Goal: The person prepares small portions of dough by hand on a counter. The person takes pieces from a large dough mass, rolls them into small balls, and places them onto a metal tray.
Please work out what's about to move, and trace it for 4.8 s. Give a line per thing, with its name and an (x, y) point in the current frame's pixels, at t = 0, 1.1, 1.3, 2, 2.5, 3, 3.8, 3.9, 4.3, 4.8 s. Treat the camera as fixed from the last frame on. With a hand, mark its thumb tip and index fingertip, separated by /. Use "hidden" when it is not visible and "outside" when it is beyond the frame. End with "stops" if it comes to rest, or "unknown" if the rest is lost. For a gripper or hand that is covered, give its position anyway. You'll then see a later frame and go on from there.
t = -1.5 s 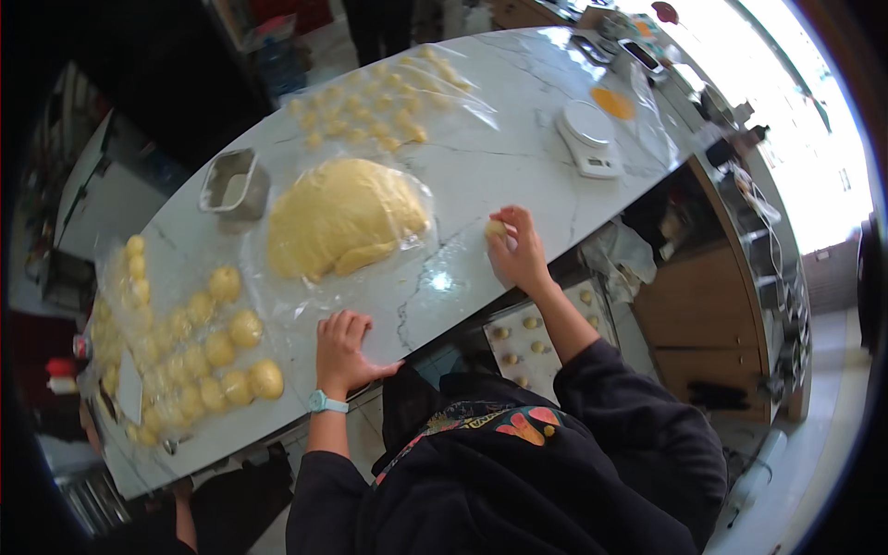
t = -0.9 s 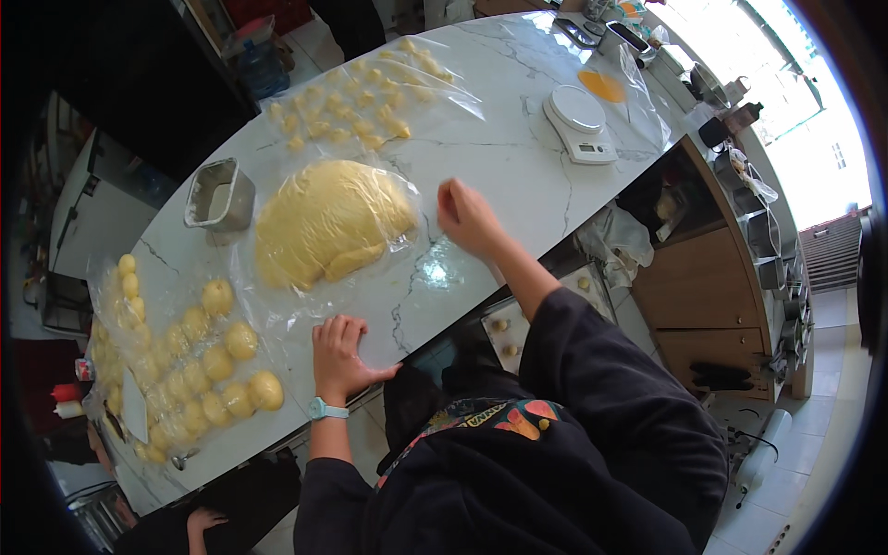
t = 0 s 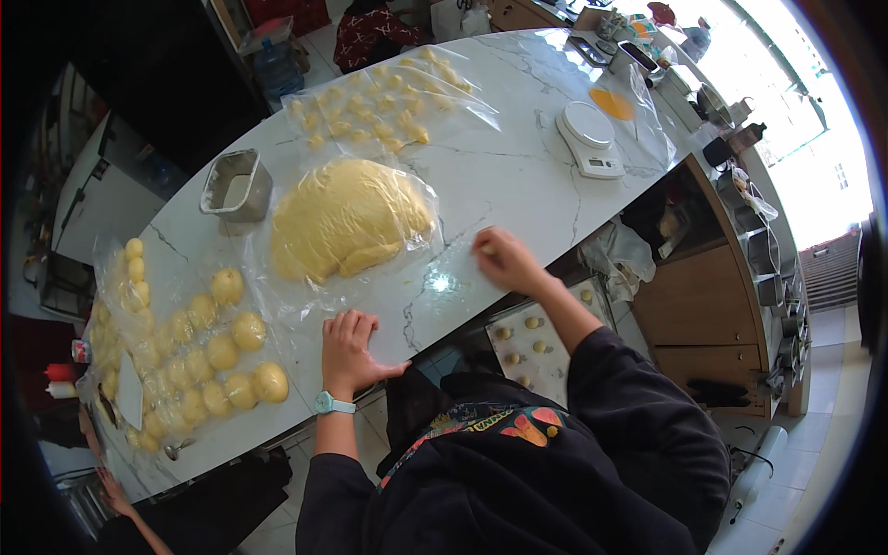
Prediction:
small dough ball: (487, 250) (560, 369) (549, 373) hidden hidden hidden (548, 374) stops
small dough ball: (463, 86) hidden hidden hidden (488, 135) hidden hidden hidden hidden hidden
left hand: (401, 361)/(373, 330) (370, 361)/(349, 336) (368, 360)/(346, 335) (397, 367)/(365, 341) (405, 370)/(374, 343) (405, 367)/(370, 343) (401, 365)/(367, 342) (408, 363)/(375, 337) stops
right hand: (477, 251)/(475, 239) (547, 370)/(550, 364) (532, 380)/(544, 369) (462, 134)/(462, 115) (493, 136)/(494, 134) (454, 238)/(461, 231) (475, 226)/(477, 223) (508, 198)/(512, 193) (497, 198)/(500, 194) (470, 219)/(469, 208)

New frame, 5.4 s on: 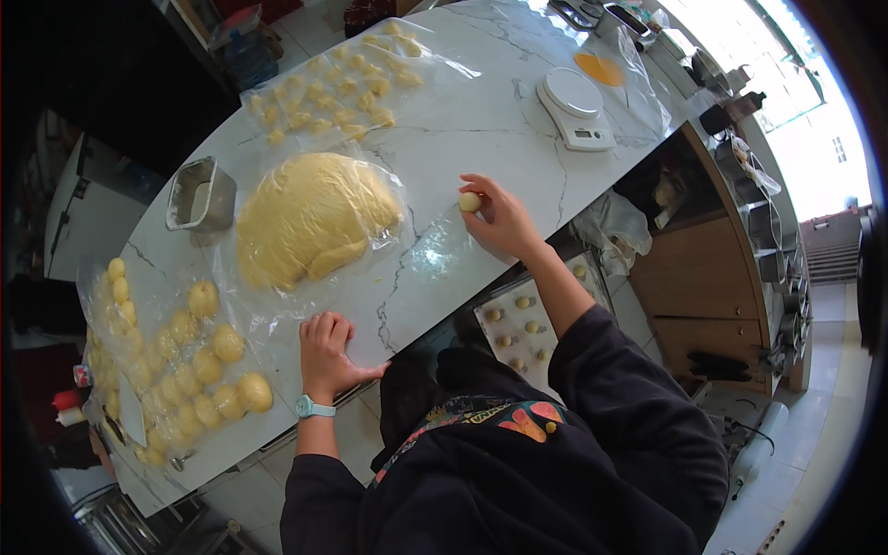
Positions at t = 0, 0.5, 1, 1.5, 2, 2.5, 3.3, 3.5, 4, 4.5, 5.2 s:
small dough ball: (469, 203) (497, 212) (474, 208) (588, 339) (603, 320) (600, 313) stops
small dough ball: (409, 79) (409, 79) (409, 79) (409, 79) (409, 79) (409, 79) (409, 79) (409, 79) (437, 112) hidden hidden
left hand: (382, 361)/(348, 339) (384, 360)/(350, 338) (378, 359)/(344, 338) (353, 359)/(319, 338) (341, 360)/(304, 338) (341, 361)/(306, 339) (359, 361)/(330, 341) (374, 364)/(341, 341) (387, 366)/(356, 339) (389, 362)/(358, 335) (389, 363)/(360, 331)
right hand: (463, 215)/(466, 182) (483, 211)/(483, 200) (463, 221)/(463, 182) (574, 338)/(572, 330) (585, 321)/(598, 317) (525, 360)/(537, 353) (517, 254)/(518, 252) (447, 172)/(453, 143) (438, 113)/(441, 102) (428, 244)/(434, 235) (434, 207)/(440, 201)

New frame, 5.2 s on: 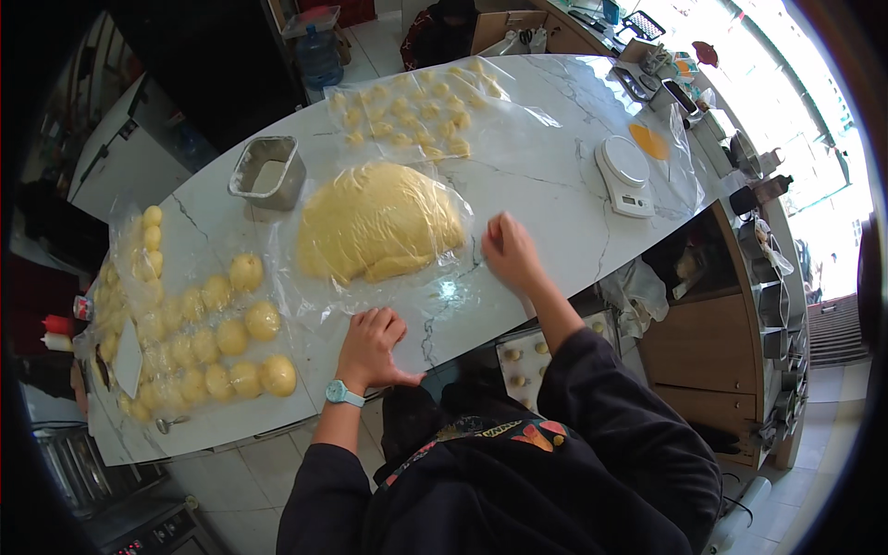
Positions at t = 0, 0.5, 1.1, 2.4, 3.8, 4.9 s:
small dough ball: hidden hidden (532, 248) (573, 396) hidden hidden
left hand: (418, 374)/(398, 338) (420, 373)/(399, 338) (421, 372)/(396, 338) (375, 364)/(358, 336) (418, 378)/(398, 341) (421, 372)/(402, 337)
right hand: (489, 238)/(496, 234) (513, 261)/(517, 255) (532, 217)/(546, 203) (570, 396)/(581, 393) (508, 194)/(517, 185) (497, 228)/(505, 225)

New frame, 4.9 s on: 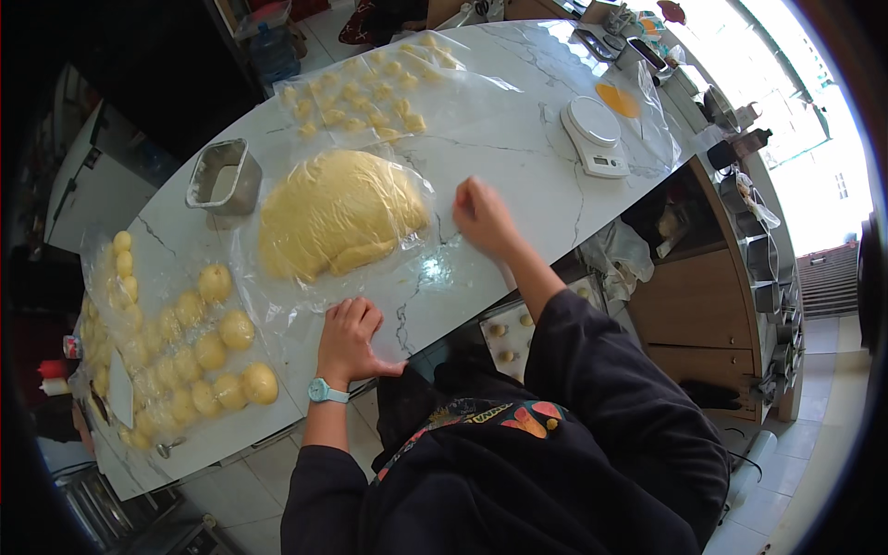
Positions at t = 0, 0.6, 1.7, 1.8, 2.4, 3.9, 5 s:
small dough ball: hidden (504, 224) (575, 343) (569, 359) (521, 404) hidden hidden
left hand: (401, 363)/(376, 329) (400, 361)/(374, 328) (371, 354)/(350, 328) (369, 353)/(348, 328) (359, 356)/(338, 330) (254, 365)/(261, 328) (387, 387)/(359, 333)
right hand: (461, 205)/(468, 200) (503, 225)/(513, 195) (567, 338)/(567, 324) (561, 358)/(561, 346) (517, 399)/(530, 392) (388, 287)/(330, 305) (453, 55)/(458, 43)

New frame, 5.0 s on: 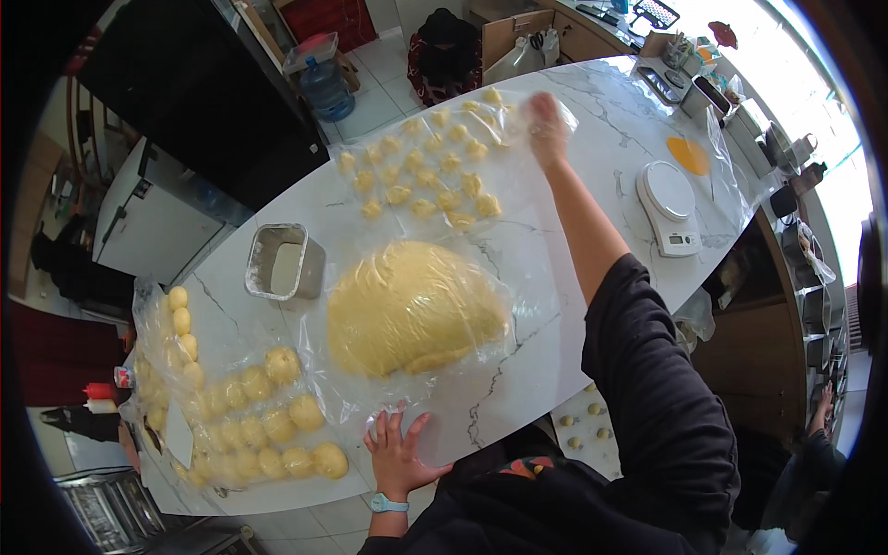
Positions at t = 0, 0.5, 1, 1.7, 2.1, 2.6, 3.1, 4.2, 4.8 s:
small dough ball: hidden hidden (552, 256) (565, 290) (572, 311) hidden hidden hidden (632, 346)
small dough piece: hidden (485, 116) (530, 212) stops
clear plastic sheet: (441, 155) (406, 174) stops
left hand: (449, 464)/(424, 419) (417, 451)/(425, 425) (448, 458)/(425, 416) (441, 456)/(415, 413) (445, 454)/(420, 411) (448, 452)/(421, 409) (442, 453)/(417, 411) (436, 454)/(413, 412) (426, 451)/(401, 410)
right hand: (508, 118)/(512, 104) (488, 120)/(494, 109) (537, 204)/(539, 195) (545, 315)/(551, 310) (552, 302)/(558, 296) (563, 262)/(570, 260) (542, 278)/(542, 269) (556, 267)/(556, 259) (629, 357)/(636, 333)

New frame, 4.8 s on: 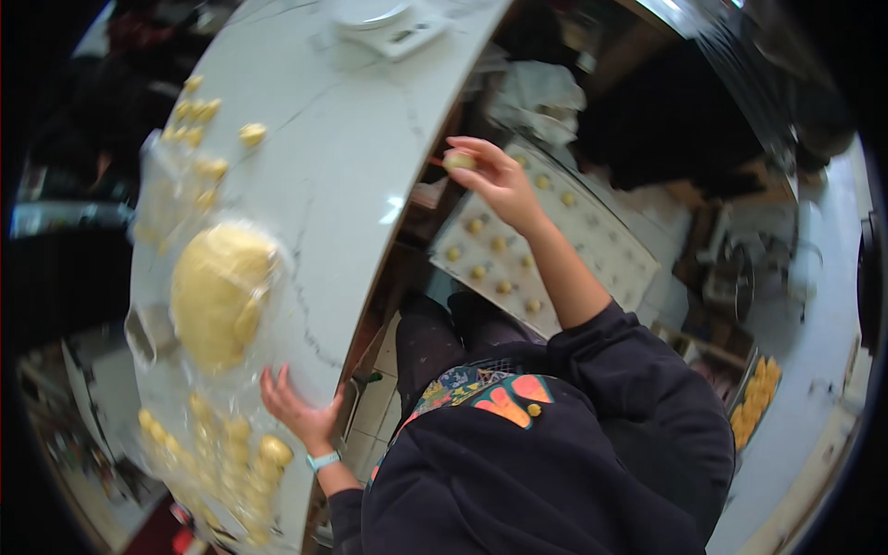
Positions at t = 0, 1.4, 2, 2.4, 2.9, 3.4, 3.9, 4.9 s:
left hand: (341, 385)/(287, 364) (335, 382)/(282, 362) (346, 379)/(285, 358) (357, 386)/(299, 362) (336, 389)/(322, 364) (351, 379)/(295, 356) (390, 544)/(382, 528) outside
right hand: (461, 174)/(456, 145) (408, 537)/(393, 524) (317, 476)/(303, 459) (225, 281)/(223, 276) (150, 225)/(152, 220) (184, 380)/(174, 362) (250, 484)/(216, 472) (212, 500)/(201, 481)

